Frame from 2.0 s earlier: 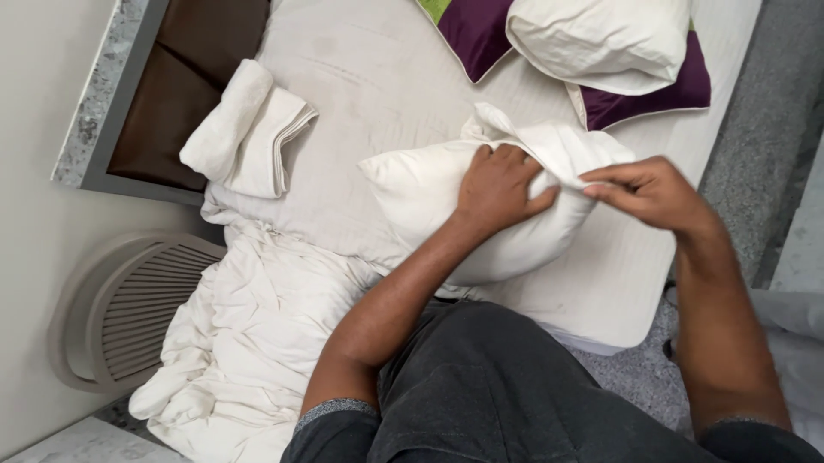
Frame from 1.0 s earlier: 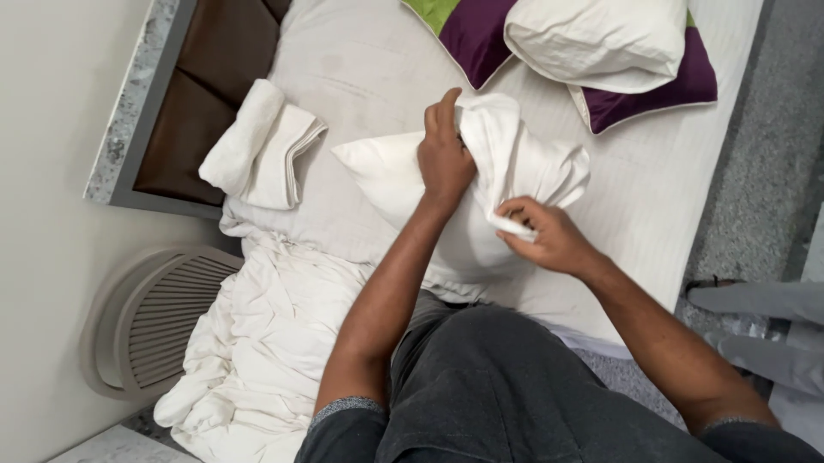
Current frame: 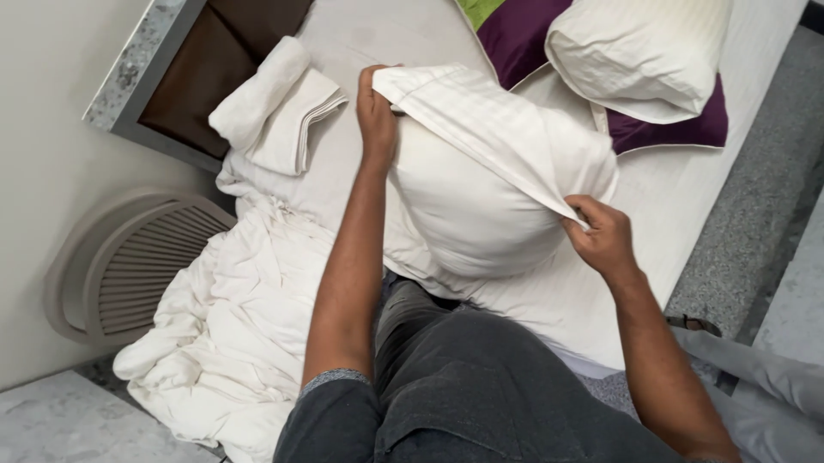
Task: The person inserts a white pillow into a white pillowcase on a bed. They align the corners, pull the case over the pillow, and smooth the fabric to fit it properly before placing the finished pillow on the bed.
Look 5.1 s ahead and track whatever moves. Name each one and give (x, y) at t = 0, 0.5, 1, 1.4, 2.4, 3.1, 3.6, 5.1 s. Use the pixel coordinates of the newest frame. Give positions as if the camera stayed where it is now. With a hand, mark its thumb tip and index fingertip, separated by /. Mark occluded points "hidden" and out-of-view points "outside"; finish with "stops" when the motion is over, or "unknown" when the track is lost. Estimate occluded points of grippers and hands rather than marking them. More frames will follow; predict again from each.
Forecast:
white pillow: (474, 206) (472, 204) (507, 196) (526, 209) (507, 237) (501, 243) (550, 245) (564, 224)
white striped pillowcase: (515, 129) (559, 144) (582, 112) (587, 127) (557, 149) (524, 225) (570, 232) (576, 97)
left hand: (384, 80)/(392, 70) (425, 95)/(448, 96) (449, 105)/(470, 105) (495, 209)/(512, 194) (463, 185)/(467, 188) (413, 183)/(448, 182) (459, 237)/(468, 233) (454, 147)/(448, 135)
right hand: (560, 217)/(563, 202) (476, 227)/(493, 199) (503, 157)/(523, 117) (540, 153)/(562, 124) (561, 188)/(579, 174) (568, 289)/(589, 276) (575, 299)/(596, 282) unknown

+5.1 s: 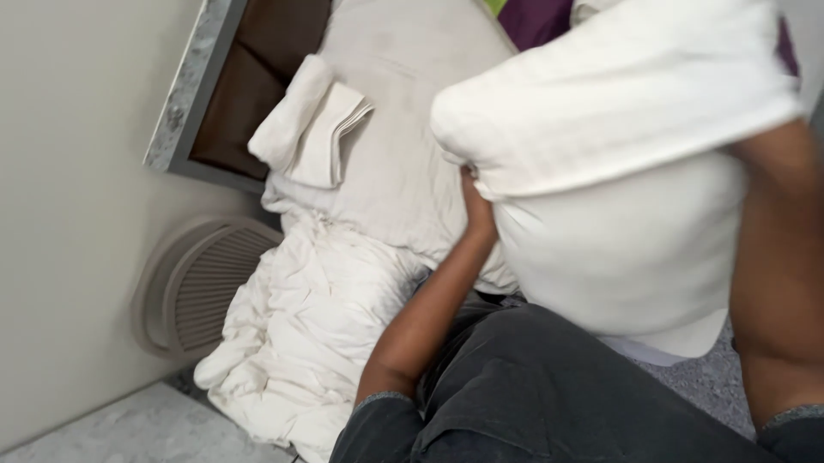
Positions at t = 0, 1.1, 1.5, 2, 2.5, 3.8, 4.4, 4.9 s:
white pillow: (618, 231) (456, 189) (484, 166) (460, 170) (452, 149) (460, 156) (457, 156) (462, 167)
white striped pillowcase: (618, 96) (453, 104) (481, 33) (471, 73) (472, 61) (421, 41) (422, 42) (426, 53)
left hand: (490, 166)/(483, 151) (403, 163)/(391, 142) (431, 130)/(424, 127) (404, 153)/(382, 138) (391, 109)/(390, 106) (388, 98)/(382, 87) (384, 99)/(385, 98) (384, 111)/(386, 109)

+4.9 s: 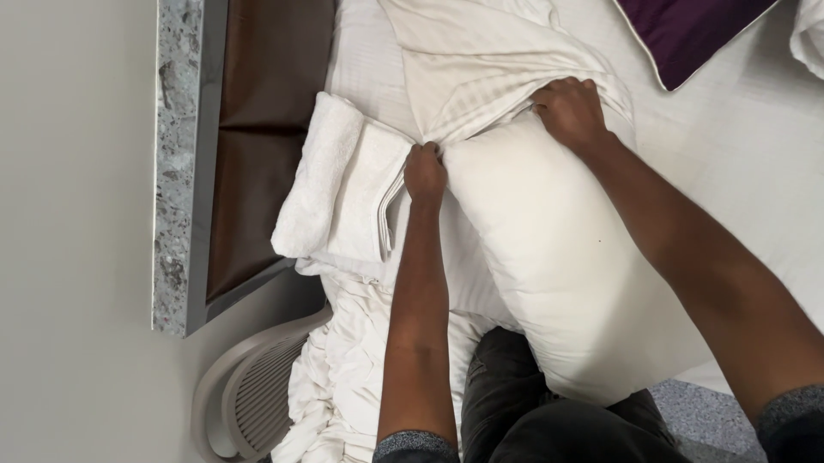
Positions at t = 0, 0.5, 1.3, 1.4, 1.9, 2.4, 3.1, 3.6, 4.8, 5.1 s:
white pillow: (566, 244) (562, 251) (558, 257) (558, 264) (616, 311) (698, 452) outside (762, 460) outside outside
white striped pillowcase: (489, 62) (492, 64) (486, 95) (496, 98) (655, 168) (770, 362) outside (796, 375) outside outside
left hand: (434, 157)/(434, 151) (430, 157)/(432, 149) (448, 202)/(441, 202) (451, 197)/(445, 188) (492, 231)/(472, 191) (510, 357)/(534, 316) (597, 413)/(597, 372) (551, 364)/(570, 331) (620, 386)/(609, 342) (623, 390)/(619, 354)
right hand: (537, 111)/(534, 103) (530, 112)/(532, 112) (617, 139)/(618, 127) (619, 151)/(616, 142) (790, 197)/(762, 165) outside outside outside outside outside

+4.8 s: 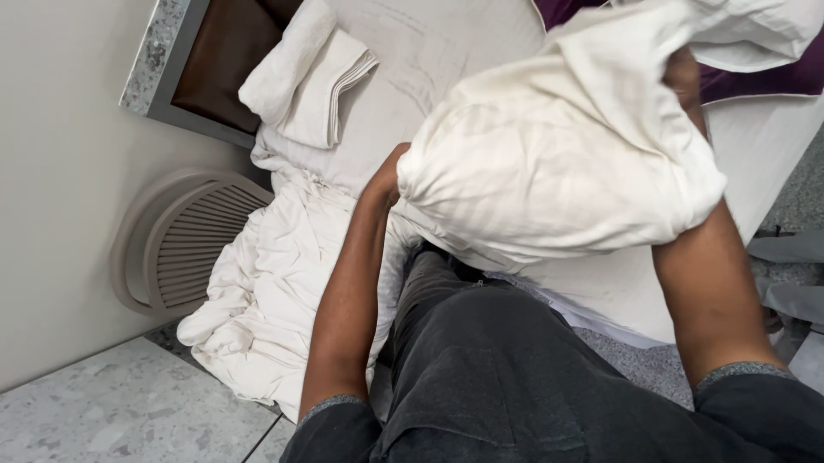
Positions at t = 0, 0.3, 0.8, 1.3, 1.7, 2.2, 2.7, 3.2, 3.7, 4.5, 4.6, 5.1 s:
white pillow: (541, 206) (533, 198) (532, 263) (533, 255) (517, 239) (504, 249) (516, 184) (521, 145) (496, 204) (493, 202) (495, 208) (496, 219)
white striped pillowcase: (566, 148) (540, 173) (534, 237) (534, 239) (518, 222) (505, 233) (518, 158) (546, 10) (503, 60) (502, 69) (502, 78) (498, 99)
left hand: (416, 134)/(422, 125) (417, 136)/(424, 127) (441, 182)/(444, 194) (442, 202)/(458, 189) (432, 183)/(434, 177) (397, 206)/(402, 196) (408, 168)/(400, 153) (459, 52)/(448, 49) (440, 136)/(426, 141) (448, 150)/(434, 144) (440, 151)/(431, 144) (429, 159)/(422, 154)
right hand: (619, 58)/(582, 62) (617, 109)/(581, 105) (591, 215)/(562, 199) (555, 240)/(541, 192) (554, 224)/(544, 183) (576, 206)/(573, 181) (590, 181)/(592, 164) (600, 53)/(626, 24) (552, 149)/(557, 153) (543, 120)/(548, 114) (550, 130)/(551, 128) (547, 175)/(561, 167)

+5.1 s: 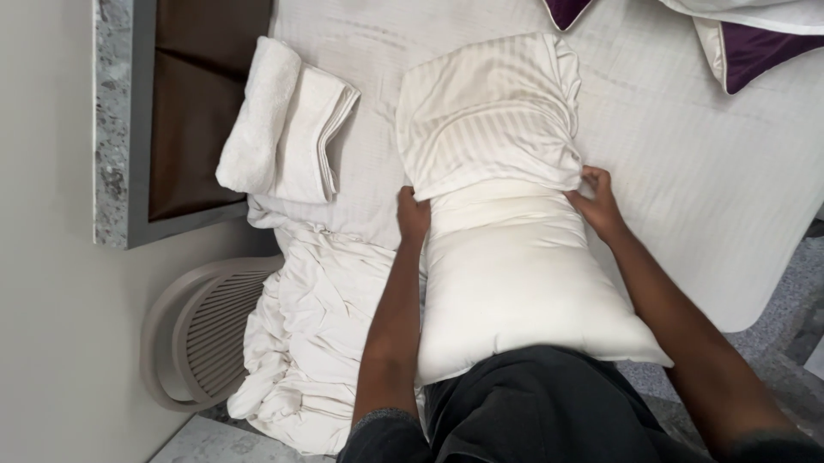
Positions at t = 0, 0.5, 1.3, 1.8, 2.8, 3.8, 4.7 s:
white pillow: (515, 251) (527, 231) (516, 187) (510, 181) (503, 183) (482, 215) (479, 252)
white striped pillowcase: (489, 113) (503, 60) (483, 72) (480, 72) (443, 70) (459, 82) (461, 118)
left hand: (426, 197)/(417, 192) (483, 171)/(478, 160) (439, 172)/(425, 156) (425, 187)/(429, 175) (444, 201)/(418, 193) (412, 178)/(402, 182) (405, 216)/(409, 211)
right hand: (562, 192)/(575, 176) (530, 104)/(544, 100) (546, 109)/(541, 94) (551, 112)/(550, 106) (513, 10)/outside (543, 148)/(544, 142) (550, 202)/(541, 199)

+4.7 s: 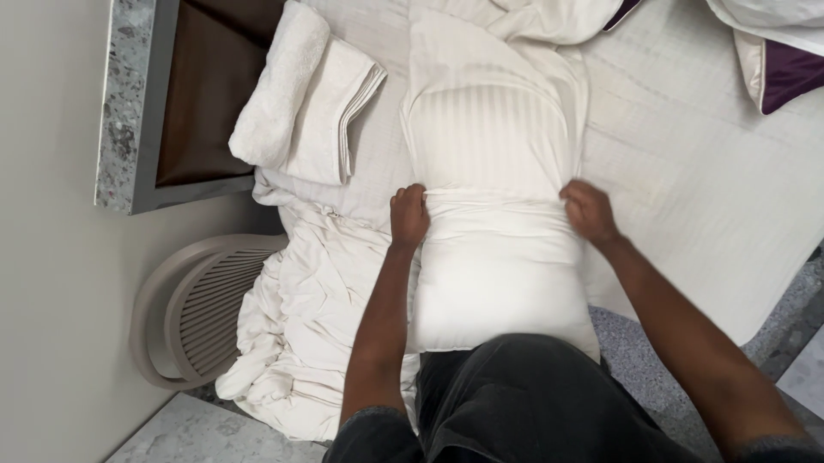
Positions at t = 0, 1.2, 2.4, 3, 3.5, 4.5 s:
white pillow: (496, 244) (508, 217) (512, 157) (528, 158) (547, 163) (552, 150)
white striped pillowcase: (493, 103) (502, 84) (531, 18) (555, 33) (567, 28) (581, 21)
left hand: (423, 200)/(428, 195) (450, 168)/(445, 159) (569, 155)/(575, 143) (565, 164)/(561, 158) (538, 107)/(528, 89) (516, 104)/(513, 92)
right hand: (575, 200)/(566, 196) (508, 167)/(505, 142) (587, 111)/(587, 97) (589, 154)/(589, 145) (613, 128)/(609, 129) (619, 128)/(612, 125)

